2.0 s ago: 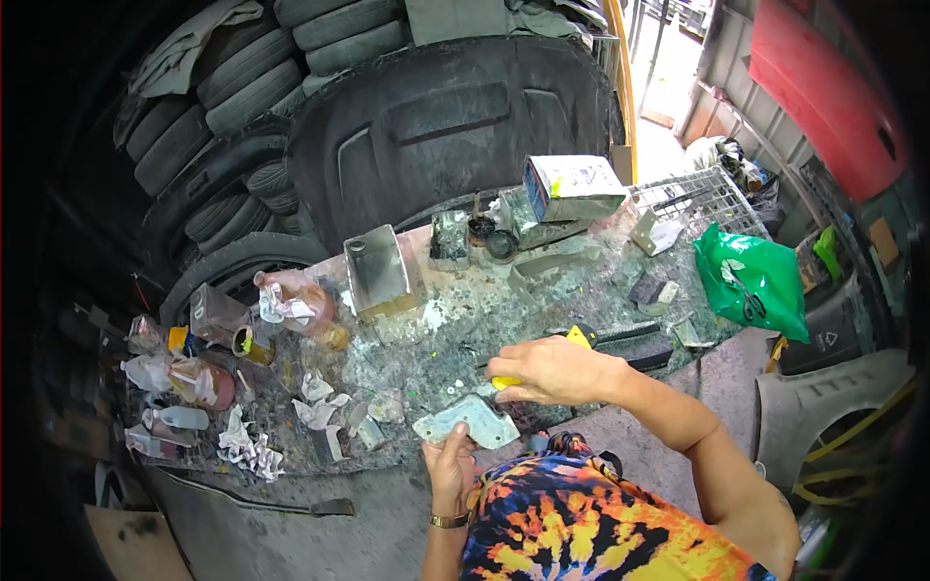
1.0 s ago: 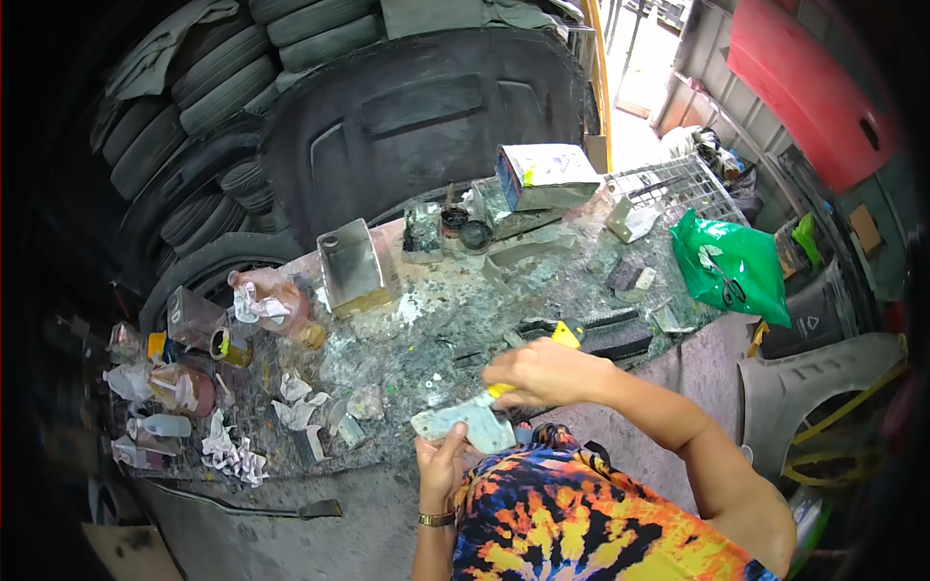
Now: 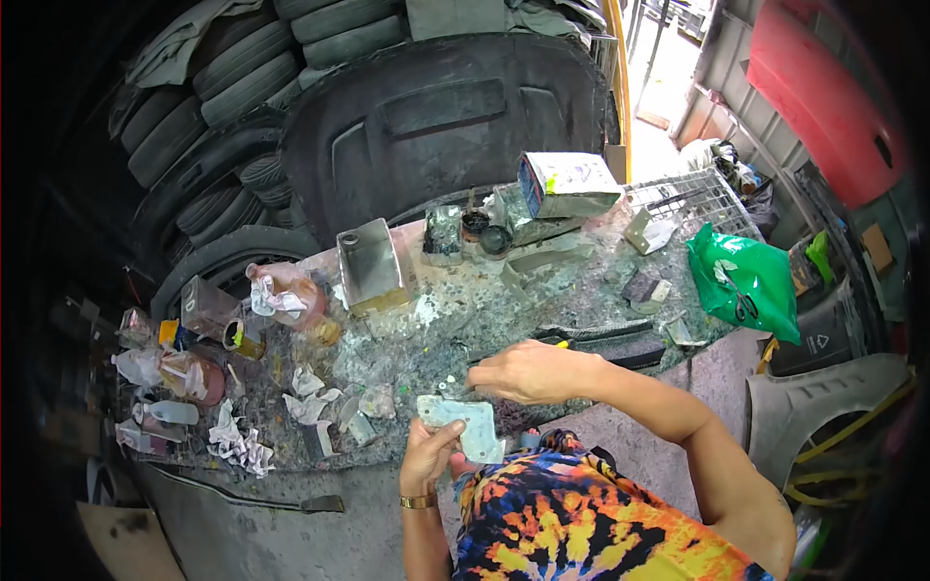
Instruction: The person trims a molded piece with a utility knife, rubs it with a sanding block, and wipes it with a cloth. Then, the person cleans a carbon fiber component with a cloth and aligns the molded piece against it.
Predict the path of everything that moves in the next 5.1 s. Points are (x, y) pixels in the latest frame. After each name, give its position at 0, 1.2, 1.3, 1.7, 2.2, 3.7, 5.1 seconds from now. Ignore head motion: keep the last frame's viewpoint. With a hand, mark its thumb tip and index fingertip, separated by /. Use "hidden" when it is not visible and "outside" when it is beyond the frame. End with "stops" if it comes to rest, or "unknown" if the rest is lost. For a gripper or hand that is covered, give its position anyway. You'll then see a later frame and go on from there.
carbon fiber part with pale molded end: (462, 424) (462, 440) (459, 442) (454, 443) (466, 442) (399, 408) (406, 395)
yellow utility knife: (526, 363) (506, 328) (509, 333) (519, 361) (507, 361) stops
left hand: (455, 420)/(454, 410) (446, 435)/(452, 434) (443, 444)/(449, 430) (413, 419)/(435, 422) (402, 413)/(453, 414) (372, 422)/(391, 399) (388, 413)/(406, 395)
right hand: (489, 394)/(487, 382) (442, 364)/(447, 353) (443, 356)/(449, 345) (474, 375)/(471, 366) (444, 414)/(459, 403) (493, 369)/(483, 362) (509, 363)/(504, 337)

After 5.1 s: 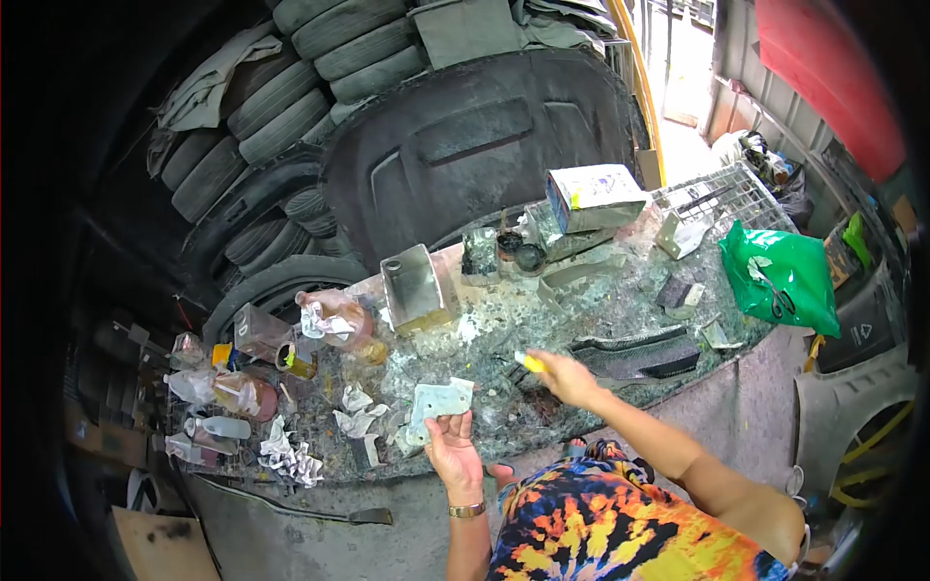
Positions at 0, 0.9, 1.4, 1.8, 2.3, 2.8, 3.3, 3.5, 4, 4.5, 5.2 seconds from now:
carbon fiber part with pale molded end: (439, 404) (452, 501) (440, 474) (429, 401) (446, 357) (451, 350) (469, 426) (484, 449) (479, 477) outside outside
yellow utility knife: (538, 366) (546, 398) stops
left hand: (423, 420)/(439, 404) (417, 548)/(426, 529) (396, 512)/(408, 491) (399, 434)/(414, 431) (420, 379)/(432, 387) (423, 376)/(434, 381) (423, 468)/(425, 454) (443, 489)/(440, 478) (440, 515)/(451, 493) outside outside
right hand: (539, 374)/(534, 350) (481, 465)/(483, 474) (509, 421)/(497, 409) (482, 431)/(460, 399) (492, 412)/(469, 389) (506, 415)/(477, 391) (559, 396)/(566, 394) (571, 401)/(567, 397) (617, 409)/(612, 400) (534, 481)/(524, 469) (363, 444)/(360, 438)

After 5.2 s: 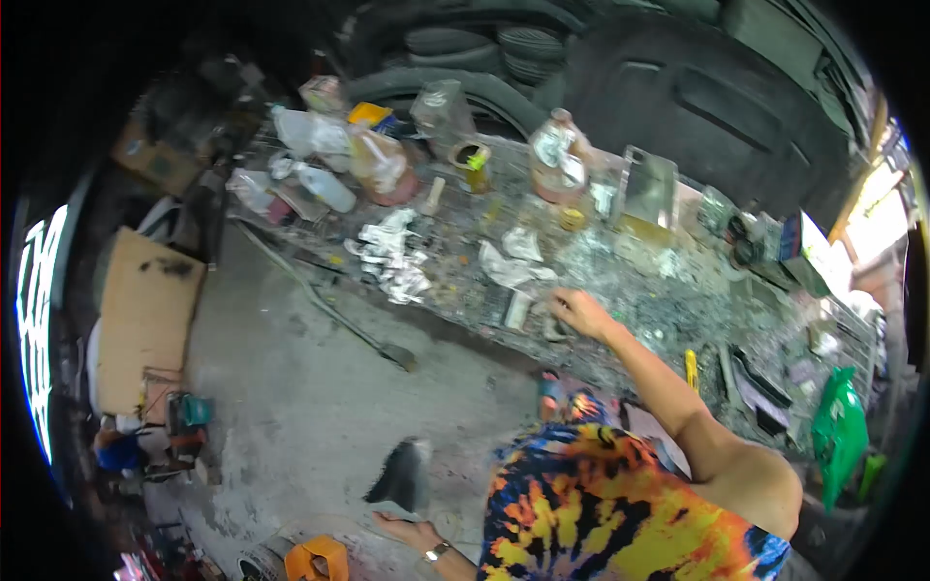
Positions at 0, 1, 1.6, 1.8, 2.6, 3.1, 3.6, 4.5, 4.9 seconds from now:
carbon fiber part with pale molded end: (401, 476) (294, 399) (245, 348) (234, 325) (250, 336) (274, 338) (357, 336) (434, 391) (436, 406)
small white wiping cloth: (282, 167) (282, 167) (269, 165) (265, 190) (285, 320) (308, 370) (453, 363) (477, 440) (520, 436)
left hand: (370, 509)/(380, 492) (269, 411)/(282, 402) (218, 384)/(228, 374) (210, 356)/(218, 346) (224, 360)/(238, 348) (255, 354)/(273, 348) (313, 359)/(330, 341) (396, 390)/(415, 374) (415, 385)/(437, 386)
right hand: (552, 305)/(548, 295) (285, 192)/(290, 187) (276, 163)/(274, 157) (262, 192)/(265, 189) (285, 333)/(284, 329) (305, 385)/(302, 374) (454, 364)/(461, 352) (496, 454)/(480, 436) (530, 456)/(520, 439)

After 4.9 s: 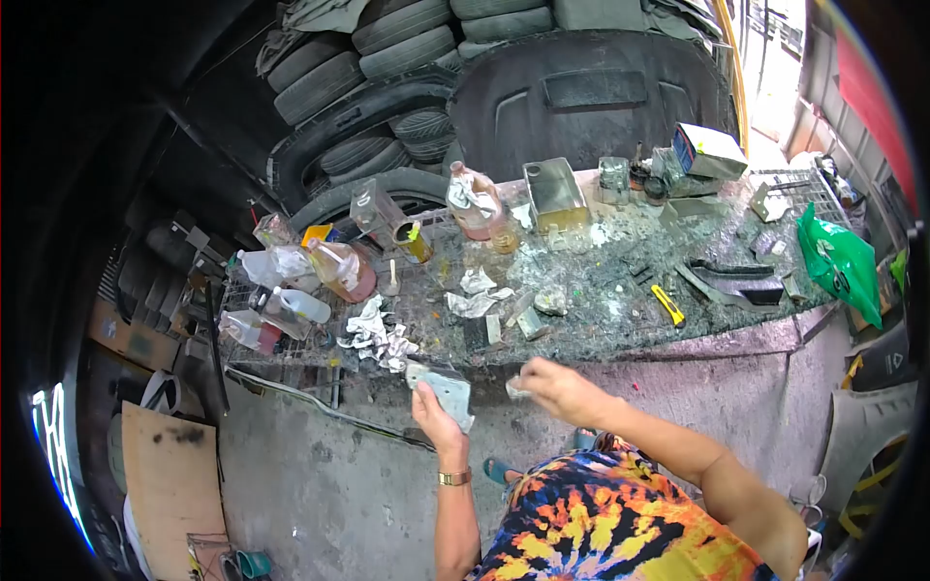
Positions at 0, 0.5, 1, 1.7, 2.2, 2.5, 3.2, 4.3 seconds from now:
carbon fiber part with pale molded end: (442, 394) (466, 391) (485, 384) (559, 361) (568, 364) (571, 363) (575, 360) (592, 359)
small white wiping cloth: (517, 386) (542, 417) (587, 365) (636, 351) (600, 345) (601, 326) (609, 357) (616, 380)
left hand: (417, 381)/(436, 377) (433, 389)/(448, 376) (431, 400)/(447, 379) (508, 364)/(527, 357) (531, 376)/(545, 371) (534, 375)/(549, 376) (539, 367)/(552, 364) (564, 360)/(574, 358)
right hand: (532, 396)/(514, 382) (554, 415)/(547, 408) (582, 367)/(577, 364) (630, 351)/(628, 347) (607, 361)/(597, 357) (609, 342)/(603, 336) (606, 384)/(602, 371) (609, 407)/(604, 397)

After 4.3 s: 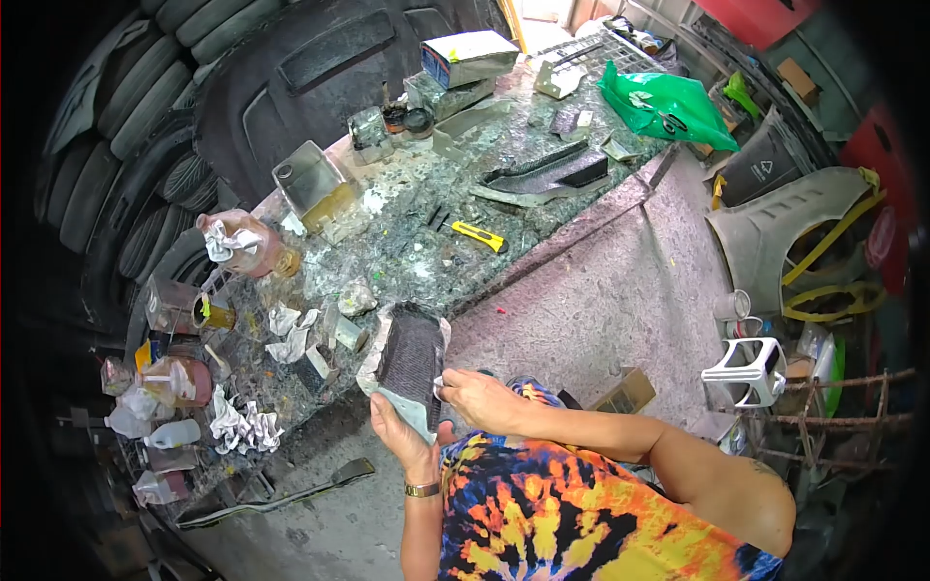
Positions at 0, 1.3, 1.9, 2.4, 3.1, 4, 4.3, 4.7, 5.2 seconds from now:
carbon fiber part with pale molded end: (405, 367) (405, 363) (399, 365) (407, 362) (380, 365) (329, 504) (343, 557) (362, 564) (329, 555)
small white wiping cloth: (439, 385) (439, 363) (447, 345) (450, 410) (420, 418) (414, 321) (276, 444) (152, 483) hidden
left hand: (373, 392)/(387, 375) (369, 387)/(384, 368) (359, 393)/(373, 374) (370, 390)/(384, 373) (324, 404)/(343, 375) (294, 535)/(301, 514) (323, 568)/(326, 557) (346, 568)/(359, 563) (306, 547)/(318, 543)
right hand: (457, 401)/(447, 393) (453, 389)/(442, 384) (448, 356)/(443, 341) (458, 409)/(442, 401) (428, 425)/(414, 415) (398, 288)/(396, 297) (272, 443)/(265, 430) (154, 479)/(146, 476) (162, 518)/(155, 512)

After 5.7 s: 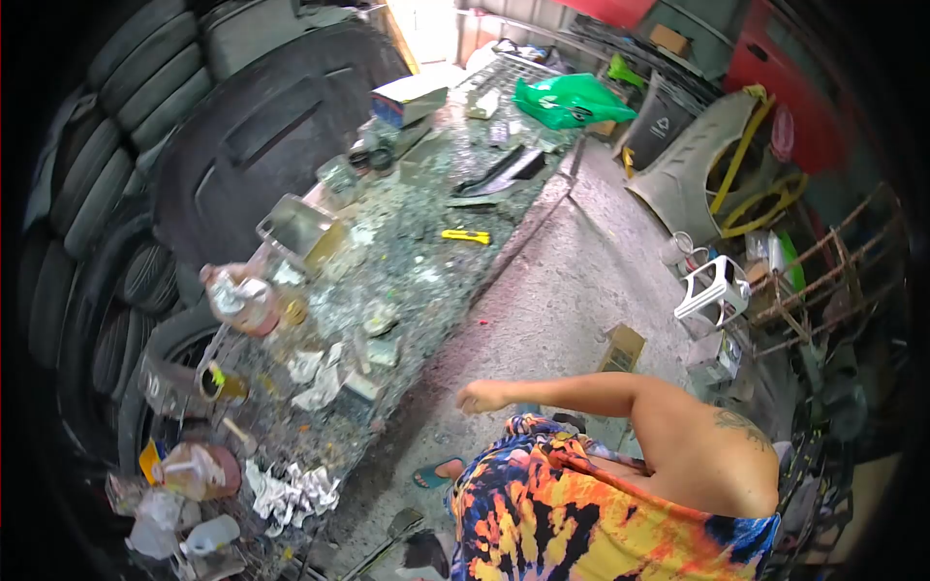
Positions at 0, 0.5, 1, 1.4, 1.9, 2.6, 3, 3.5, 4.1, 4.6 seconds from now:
carbon fiber part with pale molded end: (424, 553) (454, 394) (432, 289) (437, 291) (444, 265) (450, 252) (451, 228) (458, 180) (461, 201) (448, 178)
gray-green molded bracket: (484, 103) (484, 103) (484, 103) (484, 103) (484, 103) (481, 105) (482, 83) (474, 83) (480, 137) (470, 175)
left hand: (387, 530)/(389, 516) (451, 422)/(441, 401) (413, 339)/(410, 331) (426, 335)/(427, 332) (445, 293)/(442, 296) (461, 288)/(452, 283) (457, 255)/(447, 255) (442, 197)/(442, 191) (422, 216)/(434, 189) (452, 186)/(443, 185)
right hand: (467, 411)/(457, 405) (561, 328)/(553, 328) (577, 248)/(573, 252) (543, 207)/(541, 208) (501, 113)/(500, 115) (478, 115)/(482, 116) (498, 79)/(495, 80) (478, 62)/(476, 72) (468, 116)/(476, 127) (475, 158)/(472, 160)

